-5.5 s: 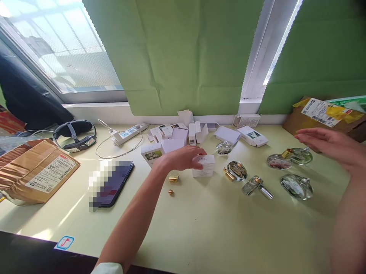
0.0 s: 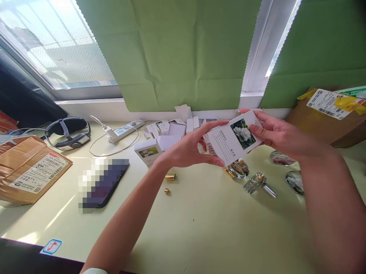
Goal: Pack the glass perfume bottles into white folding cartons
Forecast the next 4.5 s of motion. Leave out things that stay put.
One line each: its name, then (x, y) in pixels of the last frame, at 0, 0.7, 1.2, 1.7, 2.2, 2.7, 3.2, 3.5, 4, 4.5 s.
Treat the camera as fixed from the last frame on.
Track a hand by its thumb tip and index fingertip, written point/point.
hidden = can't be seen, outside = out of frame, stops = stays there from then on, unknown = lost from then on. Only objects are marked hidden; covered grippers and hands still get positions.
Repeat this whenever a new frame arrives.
white carton with flower picture: (234, 138) (235, 130) (210, 195) stops
plain white folding cardboard liner: (177, 132) (177, 135) (177, 137) (177, 135) (175, 130) (201, 124) (220, 147) (225, 178) (242, 180) (232, 170)
left hand: (225, 167)/(229, 123) (206, 136)/(214, 125) (181, 143)/(182, 129) (182, 146)/(184, 135) (172, 120)/(173, 116) (184, 126)/(177, 114) (214, 158)/(221, 123) (210, 139)/(214, 124) (220, 152)/(225, 133) (218, 146)/(219, 127)
right hand: (248, 124)/(238, 113) (250, 117)/(243, 98) (209, 179)/(197, 160) (230, 151)/(221, 139) (232, 146)/(222, 137) (234, 122)/(217, 126) (227, 142)/(220, 124) (229, 148)/(215, 142) (222, 143)/(214, 128) (236, 126)/(222, 128)

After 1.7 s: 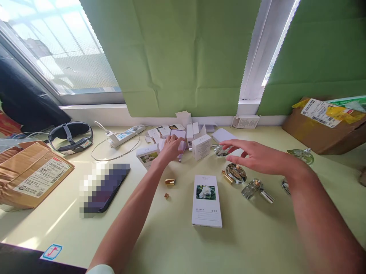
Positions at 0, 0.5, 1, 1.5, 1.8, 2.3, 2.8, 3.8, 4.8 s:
plain white folding cardboard liner: (178, 140) (176, 137) (201, 135) (219, 154) (224, 183) (238, 186) (229, 177) (210, 138) (217, 153)
left hand: (183, 151)/(185, 141) (173, 127)/(174, 123) (185, 136)/(179, 125) (213, 164)/(219, 132) (209, 147)/(213, 132) (219, 158)/(224, 140) (217, 153)/(218, 135) (210, 136)/(200, 121) (211, 156)/(209, 126)
right hand: (228, 157)/(219, 145) (230, 153)/(221, 144) (231, 131)/(216, 133) (225, 149)/(219, 132) (227, 154)/(214, 148) (220, 150)/(213, 136) (233, 135)/(220, 135) (209, 162)/(215, 125) (225, 151)/(215, 138)

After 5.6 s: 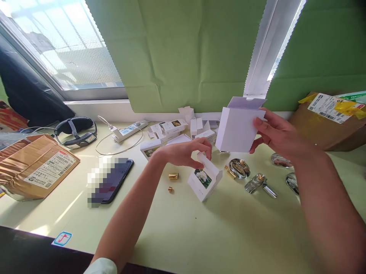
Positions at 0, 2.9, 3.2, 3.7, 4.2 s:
white carton with flower picture: (205, 178) (206, 171) (208, 170) (211, 171) (211, 173)
plain white folding cardboard liner: (239, 128) (210, 144) (214, 141) (215, 144) (209, 151)
left hand: (202, 167)/(209, 164) (192, 158)/(196, 162) (197, 159)/(205, 162) (203, 162)/(209, 163) (202, 166)/(206, 168)
right hand: (254, 120)/(243, 114) (222, 149)/(224, 143) (226, 148)/(226, 140) (227, 151)/(229, 143) (219, 153)/(211, 144)

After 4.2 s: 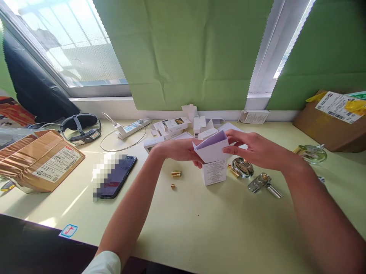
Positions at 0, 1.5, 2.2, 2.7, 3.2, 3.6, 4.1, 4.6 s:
white carton with flower picture: (214, 170) (216, 158) stops
left hand: (205, 163)/(209, 165) (203, 158)/(211, 154) (210, 151)/(210, 154) (210, 153)/(217, 148) (211, 154)/(215, 152) (211, 155)/(217, 152) (211, 156)/(218, 152) (212, 150)/(215, 152)
right hand: (224, 150)/(215, 142) (228, 151)/(223, 147) (224, 144)/(227, 147) (221, 151)/(224, 145) (218, 155)/(220, 148) (218, 155)/(218, 150) (218, 157)/(217, 148) (216, 158)/(218, 153)

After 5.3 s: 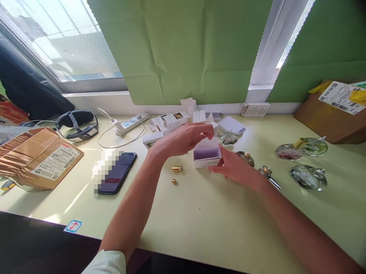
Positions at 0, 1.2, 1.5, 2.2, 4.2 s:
white carton with flower picture: (207, 155) (210, 163) (207, 160) (203, 154) (207, 164)
clear perfume bottle with gold nozzle: (264, 173) (264, 173) (264, 173) (260, 175) (259, 144)
left hand: (205, 137)/(212, 142) (213, 150)/(211, 155) unknown
right hand: (209, 167)/(210, 159) (213, 172)/(213, 158) (259, 140)/(257, 136) (275, 178)/(260, 166) (258, 148)/(260, 145)

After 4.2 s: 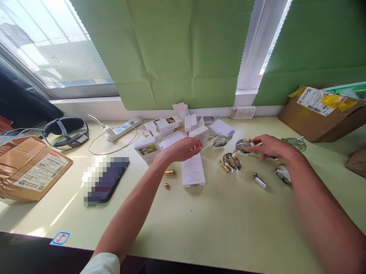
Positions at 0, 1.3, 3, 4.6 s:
round glass perfume bottle with silver nozzle: (219, 141) (256, 139) (257, 157) (238, 162)
left hand: (201, 149)/(202, 149) (252, 136)/(247, 130) (234, 144)/(245, 143) (230, 154)/(235, 151)
right hand: (245, 149)/(248, 146) (256, 142)/(248, 130) (261, 160)/(249, 150) unknown

